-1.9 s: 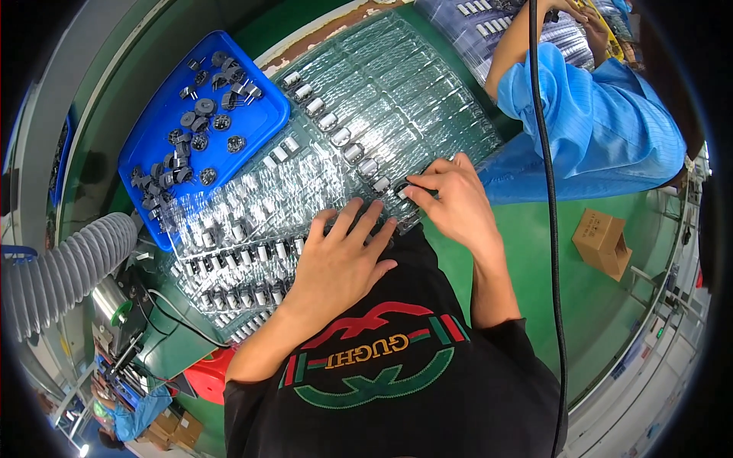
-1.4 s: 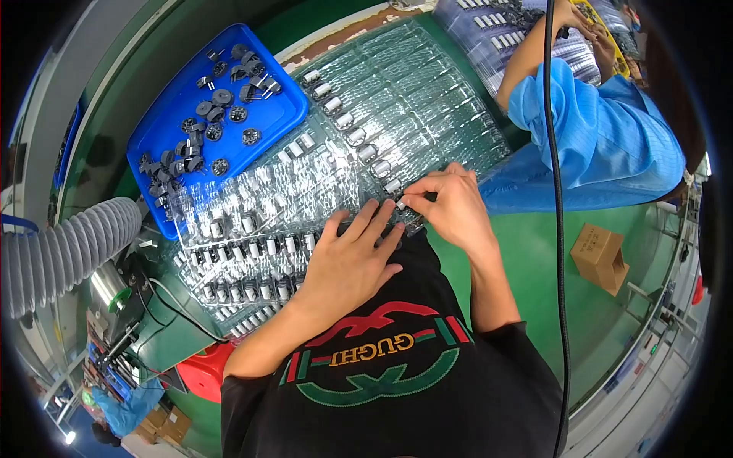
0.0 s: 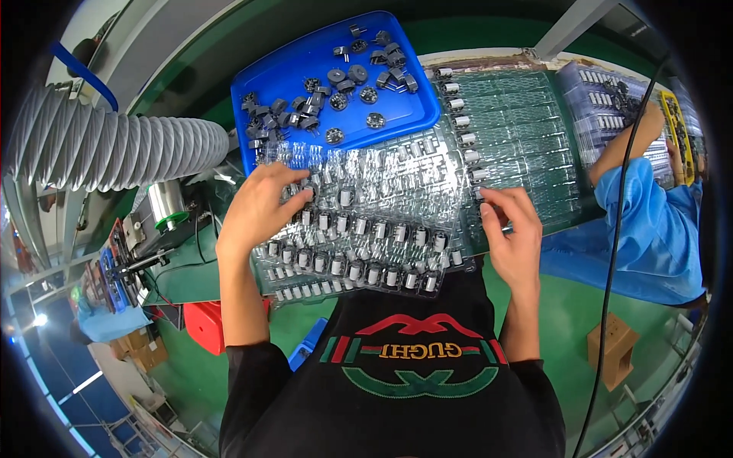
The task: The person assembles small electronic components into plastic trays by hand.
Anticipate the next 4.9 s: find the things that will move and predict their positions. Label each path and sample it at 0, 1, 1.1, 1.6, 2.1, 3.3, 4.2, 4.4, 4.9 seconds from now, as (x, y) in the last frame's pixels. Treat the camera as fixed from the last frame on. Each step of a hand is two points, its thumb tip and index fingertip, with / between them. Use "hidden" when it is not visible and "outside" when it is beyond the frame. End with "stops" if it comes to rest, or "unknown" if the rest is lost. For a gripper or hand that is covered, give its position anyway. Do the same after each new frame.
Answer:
small grey component with white label: (307, 194) (466, 234) (476, 237) (491, 228) (486, 229) hidden (487, 229) stops
small grey component with white label: (346, 198) hidden hidden hidden hidden (407, 180) (491, 64) (482, 66) (477, 67)
left hand: (306, 193)/(303, 173) (462, 249)/(481, 205) (470, 251)/(488, 205) (465, 271)/(475, 244) (462, 277)/(471, 253) (402, 195)/(399, 164) (341, 207)/(362, 188) (294, 219)/(310, 201) (250, 224)/(254, 208)
right hand: (487, 206)/(487, 192) (474, 250)/(479, 222) (480, 250)/(486, 224) (501, 230)/(506, 220) (491, 228)/(493, 226) (430, 207)/(436, 176) (490, 61)/(496, 54) (481, 67)/(485, 59) (478, 65)/(483, 56)

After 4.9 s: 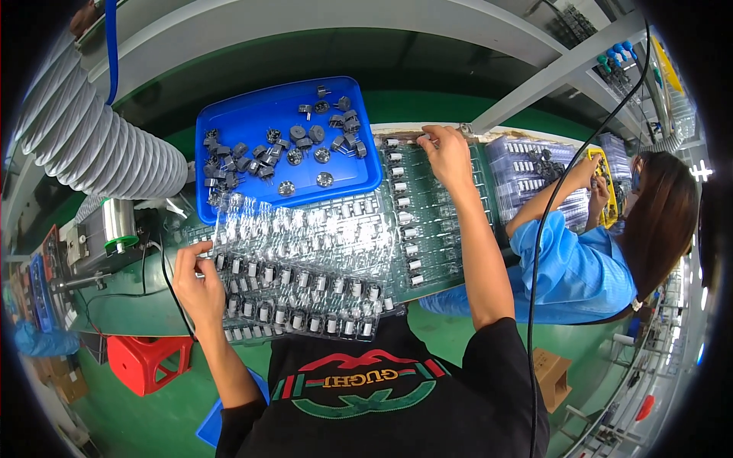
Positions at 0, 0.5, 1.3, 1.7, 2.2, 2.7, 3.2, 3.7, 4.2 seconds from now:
small grey component with white label: (221, 262) (221, 262) hidden hidden (225, 258) (228, 255) (229, 262) (416, 199) (422, 149)
left hand: (199, 260)/(205, 245) (204, 258)/(211, 244) (204, 254)/(210, 243) (203, 255)/(206, 240) (221, 272)/(224, 247) (220, 267)/(226, 247) (226, 274)/(231, 254) (398, 215)/(419, 195) (417, 158)/(419, 147)
right hand: (422, 139)/(427, 130) (430, 143)/(432, 133) (420, 146)/(430, 135) (423, 141)/(432, 124) (410, 195)/(415, 169) (406, 227)/(411, 199) (383, 249)/(388, 220) (417, 208)/(413, 192) (430, 205)/(439, 189)

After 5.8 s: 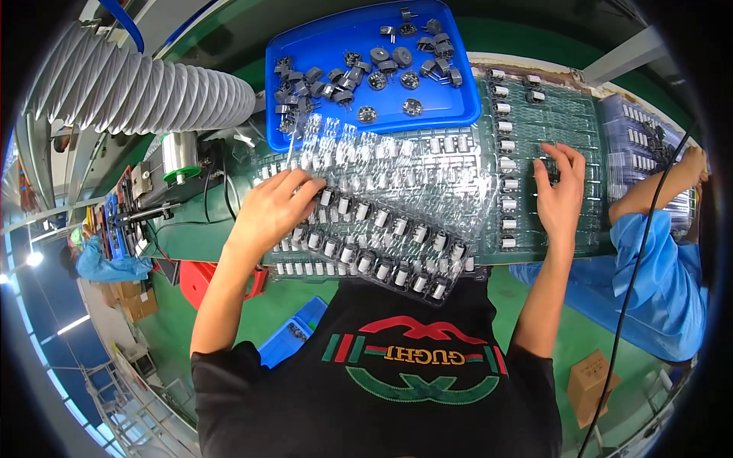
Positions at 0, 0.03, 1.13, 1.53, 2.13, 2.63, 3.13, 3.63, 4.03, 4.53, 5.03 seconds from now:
small grey component with white label: (314, 191) (314, 192) (536, 113) (537, 113) stops
small grey component with white label: (326, 197) (326, 197) hidden hidden hidden (328, 198) (326, 188) (299, 196) (519, 148) (545, 128) (545, 131)
left hand: (306, 206)/(319, 184) (307, 205)/(320, 184) (513, 115)/(534, 110) (522, 118)/(530, 116) (446, 110)/(475, 103) (317, 214)/(326, 197) (319, 200)/(326, 179) (285, 200)/(296, 180) (503, 140)/(532, 130) (525, 127)/(535, 126) (488, 112)/(514, 110)

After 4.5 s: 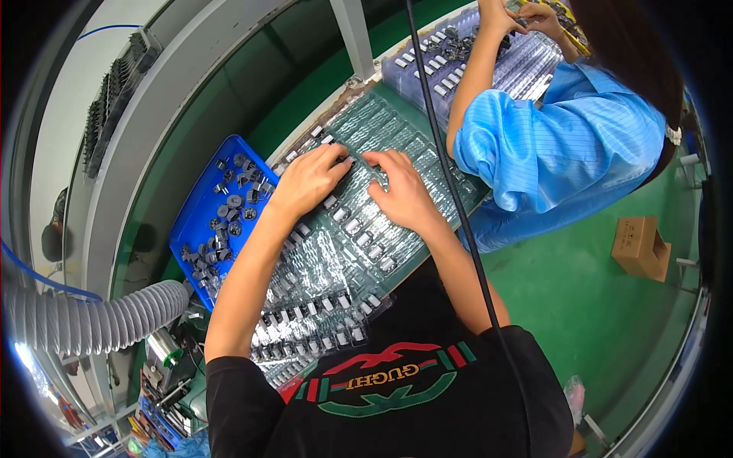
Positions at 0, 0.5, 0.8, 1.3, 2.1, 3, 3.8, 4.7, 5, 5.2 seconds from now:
small grey component with white label: (254, 324) (254, 324) (254, 324) (260, 320) (320, 214) (354, 172) stops
small grey component with white label: (269, 319) (269, 319) (269, 319) (269, 319) (269, 319) hidden (277, 313) (359, 188) (379, 182) (380, 181)
left hand: (337, 173)/(345, 162) (287, 203)/(295, 187) (255, 329)/(250, 322) (271, 328)/(262, 314) (313, 224)/(317, 204) (346, 188)/(350, 174) (282, 327)/(276, 309) (350, 209)/(353, 197) (365, 201)/(370, 191) (372, 198)/(370, 192)
right hand: (374, 183)/(366, 155) (376, 180)/(367, 155) (382, 178)/(371, 157) (383, 174)/(373, 156) (385, 178)/(378, 137) (376, 186)/(370, 145) (402, 170)/(381, 141) (401, 169)/(383, 142) stops

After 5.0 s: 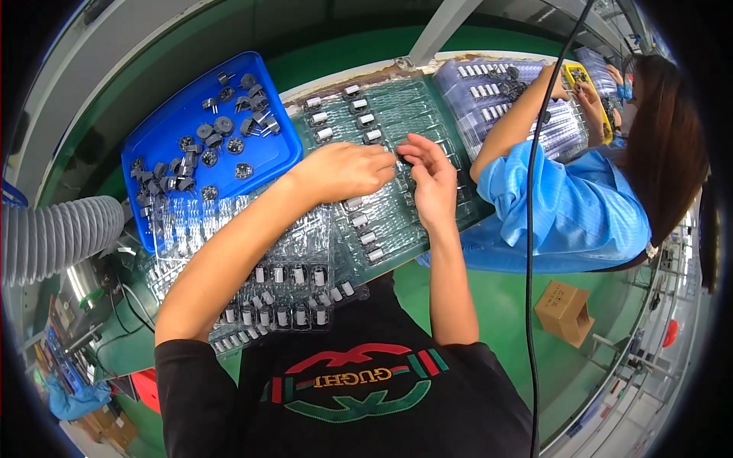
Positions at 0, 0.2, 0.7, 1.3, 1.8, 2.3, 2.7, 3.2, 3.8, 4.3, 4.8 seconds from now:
small grey component with white label: hidden hidden hidden (251, 269) (349, 220) (400, 188) (392, 184) (400, 185) (403, 182) (394, 183) (394, 183)
left hand: (369, 179)/(377, 172) (376, 180)/(377, 173) (256, 244)/(260, 231) (239, 289)/(244, 268) (323, 247)/(341, 227) (381, 210)/(377, 206) (366, 196)/(374, 191) (385, 193)/(378, 188) (377, 186)/(381, 183) (261, 226)/(259, 211) (262, 291)/(266, 269)
right hand: (412, 165)/(406, 135) (411, 168)/(406, 135) (422, 162)/(416, 133) (423, 158)/(417, 131) (414, 162)/(405, 134) (409, 168)/(398, 137) (411, 160)/(402, 135) (402, 195)/(400, 178) (404, 181)/(402, 168) (399, 202)/(396, 186) (315, 276)/(310, 267)

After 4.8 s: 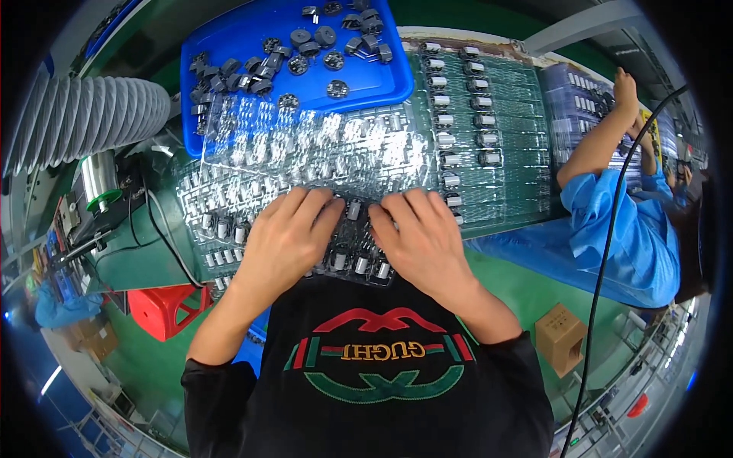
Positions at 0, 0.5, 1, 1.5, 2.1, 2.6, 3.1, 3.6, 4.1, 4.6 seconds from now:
small grey component with white label: (382, 221) (388, 224) (489, 180) (491, 175) stops
small grey component with white label: hidden hidden hidden hidden (329, 215) (387, 222) (479, 211) (492, 195) stops
left hand: (321, 227)/(335, 204) (320, 219)/(333, 198) (319, 221)/(333, 203) (316, 225)/(330, 206) (315, 226)/(332, 203) (362, 235)/(407, 186) (421, 246)/(462, 207) (358, 215)/(381, 195) (341, 224)/(357, 196) (342, 224)/(355, 194)
right hand: (386, 226)/(384, 215) (388, 233)/(396, 209) (478, 183)/(497, 177) (479, 180)/(507, 168) (413, 210)/(420, 188) (383, 241)/(388, 224) (465, 220)/(488, 202) (485, 201)/(499, 188) (483, 197)/(499, 185) (485, 194)/(504, 181)

